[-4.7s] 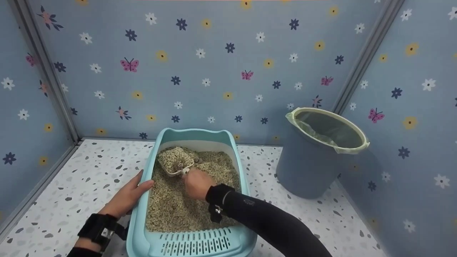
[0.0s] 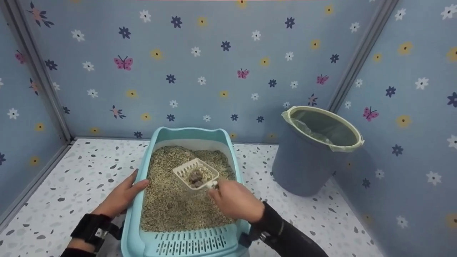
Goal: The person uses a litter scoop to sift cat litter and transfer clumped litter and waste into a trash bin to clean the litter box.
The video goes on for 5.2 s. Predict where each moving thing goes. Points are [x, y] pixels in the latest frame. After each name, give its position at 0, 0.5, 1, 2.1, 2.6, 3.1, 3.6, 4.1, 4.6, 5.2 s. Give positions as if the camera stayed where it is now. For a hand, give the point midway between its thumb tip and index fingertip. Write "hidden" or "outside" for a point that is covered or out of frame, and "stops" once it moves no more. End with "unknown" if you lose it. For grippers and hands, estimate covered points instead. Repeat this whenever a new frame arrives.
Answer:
white slotted litter scoop: hidden [199, 169] hidden [205, 179] [205, 179] [205, 179] [205, 177] [210, 175] [214, 170] [239, 138]
brown clumps of litter waste: hidden [198, 169] hidden [203, 179] [202, 179] [202, 179] [204, 177] [207, 175] [212, 170] [237, 138]

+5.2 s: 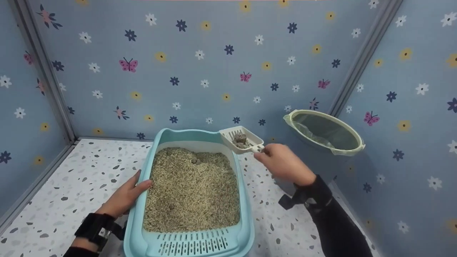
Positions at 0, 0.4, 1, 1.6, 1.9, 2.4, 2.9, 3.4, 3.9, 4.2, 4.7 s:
white slotted litter scoop: [243, 141] [272, 121] [313, 116] [313, 123] [313, 120] [316, 120] [310, 112] [236, 155] [218, 188] [219, 192] [221, 192]
brown clumps of litter waste: [241, 140] [269, 120] [311, 115] hidden hidden hidden hidden hidden hidden hidden hidden
right hand: [252, 156] [281, 136] [316, 128] [317, 137] [320, 135] [322, 136] [312, 128] [251, 160] [232, 180] [230, 177] [220, 171]

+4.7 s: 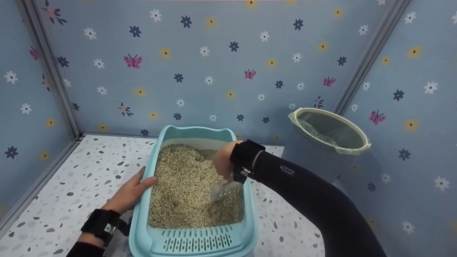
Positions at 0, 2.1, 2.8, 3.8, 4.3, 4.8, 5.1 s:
white slotted litter scoop: [226, 190] [202, 170] [198, 168] hidden hidden [187, 159] [189, 159]
right hand: [225, 169] [208, 169] [203, 172] unknown

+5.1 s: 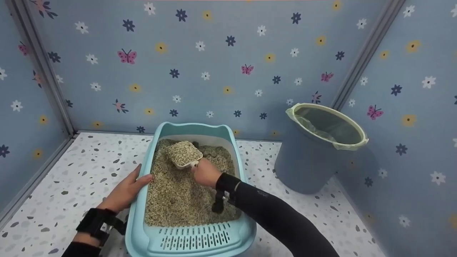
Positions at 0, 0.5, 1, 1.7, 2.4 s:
white slotted litter scoop: [186, 156] [196, 153] [198, 160] [205, 185] [207, 186]
right hand: [188, 169] [198, 167] [207, 172] [219, 195] [222, 192]

